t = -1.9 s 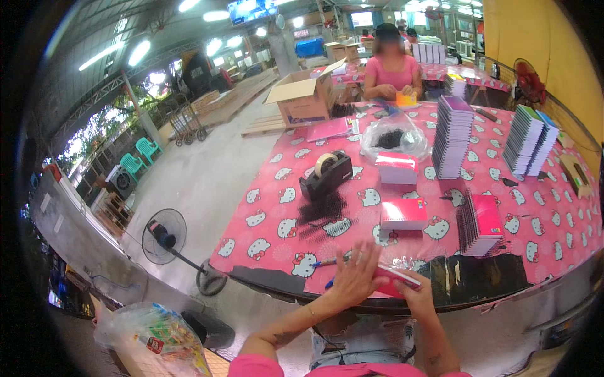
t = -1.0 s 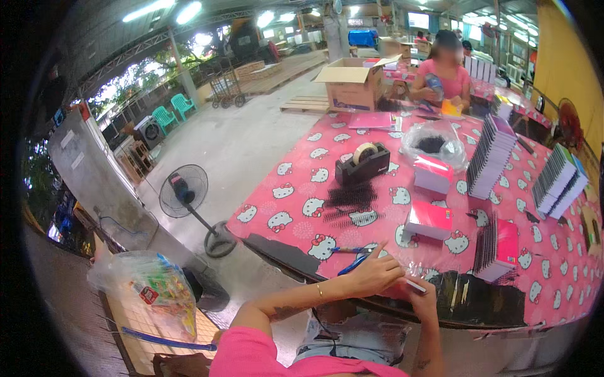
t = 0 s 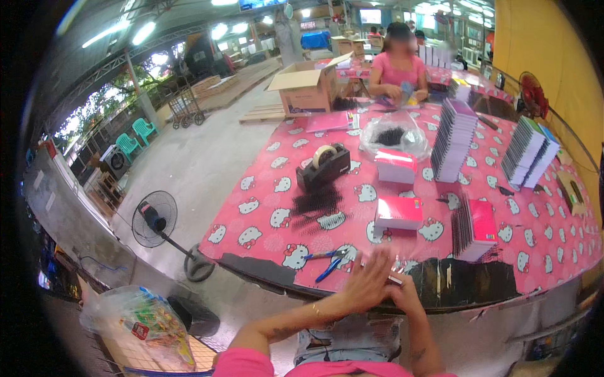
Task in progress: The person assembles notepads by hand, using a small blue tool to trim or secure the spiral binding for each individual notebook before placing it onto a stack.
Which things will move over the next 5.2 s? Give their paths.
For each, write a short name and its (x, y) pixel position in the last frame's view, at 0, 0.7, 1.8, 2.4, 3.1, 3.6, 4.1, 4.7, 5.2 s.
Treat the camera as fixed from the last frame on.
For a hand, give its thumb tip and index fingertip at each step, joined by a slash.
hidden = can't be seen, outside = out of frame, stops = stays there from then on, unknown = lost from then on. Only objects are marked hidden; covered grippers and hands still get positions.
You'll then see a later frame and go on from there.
blue-handled pliers: (327, 263) (327, 263) (356, 280) (333, 264) (329, 261) stops
pink notepad: (390, 277) (393, 265) (376, 274) (393, 270) (483, 218) stops
pink notepad: (399, 209) (399, 209) (399, 209) (399, 209) (399, 209) (401, 211) (412, 255) (393, 276) (395, 272)
left hand: (395, 298)/(391, 262) (392, 286)/(390, 260) (351, 271)/(356, 271) (340, 272)/(342, 260) (350, 252)/(347, 235) (390, 230)/(401, 216) (394, 253)/(402, 244) (328, 223)/(325, 211) (331, 229)/(327, 221)
right hand: (383, 284)/(381, 271) (382, 287)/(398, 255) (381, 265)/(383, 259) (405, 268)/(409, 258) (491, 218)/(497, 216) (453, 256)/(457, 244) (410, 269)/(422, 251) (397, 279)/(398, 271) (398, 278)/(399, 268)

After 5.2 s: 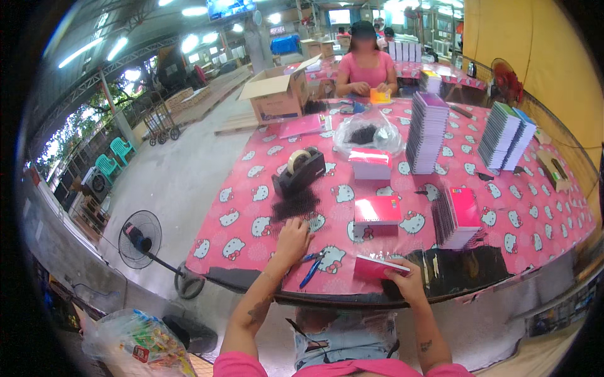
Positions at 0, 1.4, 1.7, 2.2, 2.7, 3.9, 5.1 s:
black spiral coil: (298, 220) (352, 262) (356, 264) (360, 262) hidden hidden hidden
left hand: (310, 234)/(305, 225) (352, 267)/(354, 255) (357, 272)/(359, 258) (365, 271)/(353, 242) (368, 283)/(363, 250) (392, 297)/(391, 258) (318, 273)/(318, 260)
right hand: (383, 274)/(383, 265) (384, 277)/(383, 269) (383, 279)/(382, 271) (380, 275)/(381, 265) (376, 276)/(376, 266) (380, 275)/(382, 256) (371, 259)/(372, 253)

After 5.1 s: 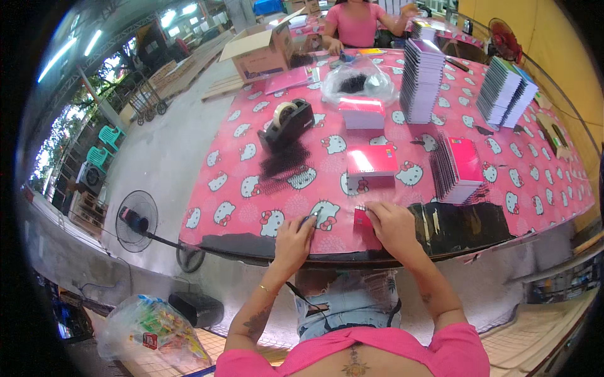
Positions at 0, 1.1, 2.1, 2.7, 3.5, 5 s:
blue-handled pliers: (308, 220) (343, 222) (309, 222) (294, 224) stops
pink notepad: (366, 223) (365, 224) (463, 151) (462, 156) stops
pink notepad: (372, 159) (372, 159) (372, 159) (374, 159) (383, 202) (375, 223)
left hand: (314, 230)/(313, 216) (342, 232)/(343, 221) (314, 226)/(309, 211) (366, 179)/(367, 163) (363, 200)/(370, 190) (341, 215)/(341, 209)
right hand: (369, 213)/(370, 207) (371, 215)/(373, 206) (456, 156)/(461, 141) (452, 184)/(459, 159) (442, 190)/(454, 164) (382, 229)/(381, 220)

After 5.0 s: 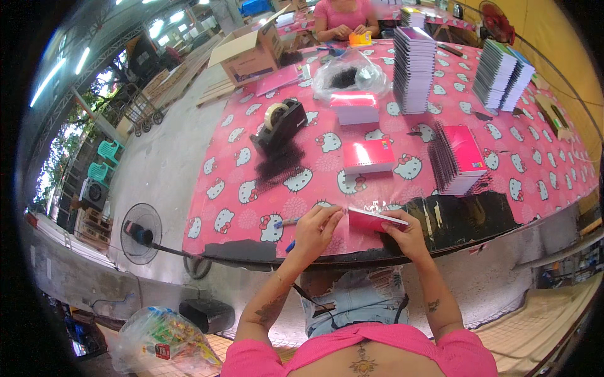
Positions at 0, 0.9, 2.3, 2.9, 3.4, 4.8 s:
pink notepad: (376, 221) (374, 222) (387, 221) (381, 224) (391, 217) (377, 229)
black spiral coil: (341, 211) (352, 211) (357, 202) (355, 203) (377, 197) hidden
left hand: (340, 215)/(339, 210) (352, 216)/(351, 204) (382, 245)/(366, 206) (384, 244)/(374, 206) (398, 251)/(388, 204) (371, 224)/(375, 214)
right hand: (383, 226)/(382, 217) (383, 228)/(381, 218) (392, 227)/(394, 213) (385, 230)/(386, 210) (395, 222)/(399, 200) (383, 223)/(381, 212)

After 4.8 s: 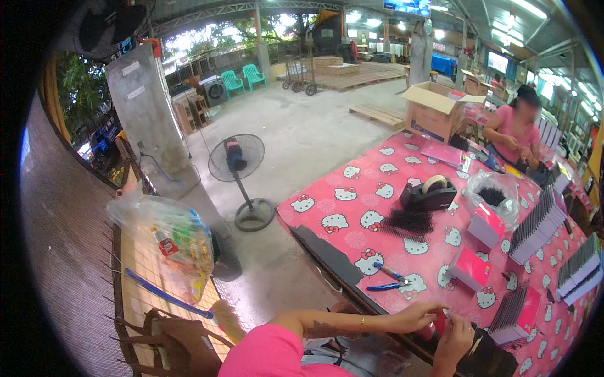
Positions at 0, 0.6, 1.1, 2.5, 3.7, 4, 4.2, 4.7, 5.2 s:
blue-handled pliers: (390, 279) (390, 279) (386, 281) (427, 318) (401, 268) stops
pink notepad: (440, 323) (434, 319) (440, 314) (443, 315) (530, 304) (536, 302) (533, 307) stops
pink notepad: (473, 267) (473, 267) (473, 267) (473, 267) (473, 267) (473, 267) (474, 266) (473, 295) (451, 317)
left hand: (435, 317)/(443, 312) (433, 314)/(441, 303) (383, 290)/(387, 272) (424, 307)/(427, 313) (391, 277)/(393, 263) (409, 278)/(412, 263) (458, 283)/(467, 268) (463, 294)/(475, 285) (439, 307)/(448, 288)
right hand: (445, 323)/(452, 314) (444, 318)/(447, 312) (439, 307)/(446, 299) (444, 307)/(449, 303) (534, 310)/(543, 304) (519, 318)/(533, 306) (519, 314)/(528, 304) (487, 324)/(508, 312) (451, 322)/(463, 316)

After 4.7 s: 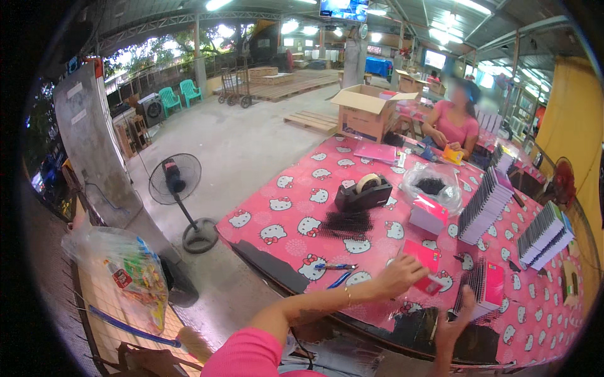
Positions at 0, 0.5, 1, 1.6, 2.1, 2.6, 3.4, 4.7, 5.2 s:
pink notepad: (424, 280) (406, 305) (397, 308) (394, 307) (396, 307) (391, 309) (392, 311) (392, 313) (398, 309)
black spiral coil: hidden hidden (340, 222) (374, 285) (371, 289) (369, 285) (375, 291) hidden hidden
left hand: (413, 281)/(423, 271) (390, 298)/(395, 279) (350, 235)/(349, 228) (373, 294)/(378, 279) (371, 298)/(374, 291) (370, 292)/(374, 283) (377, 299)/(381, 291) (386, 312)/(390, 279) (386, 332)/(395, 301)
right hand: (446, 304)/(465, 289) (409, 310)/(419, 301) (404, 314)/(413, 310) (399, 316)/(402, 307) (396, 317)/(399, 309) (393, 317)/(396, 309) (395, 318)/(397, 311) (395, 314)/(399, 303) (393, 313)/(398, 298)

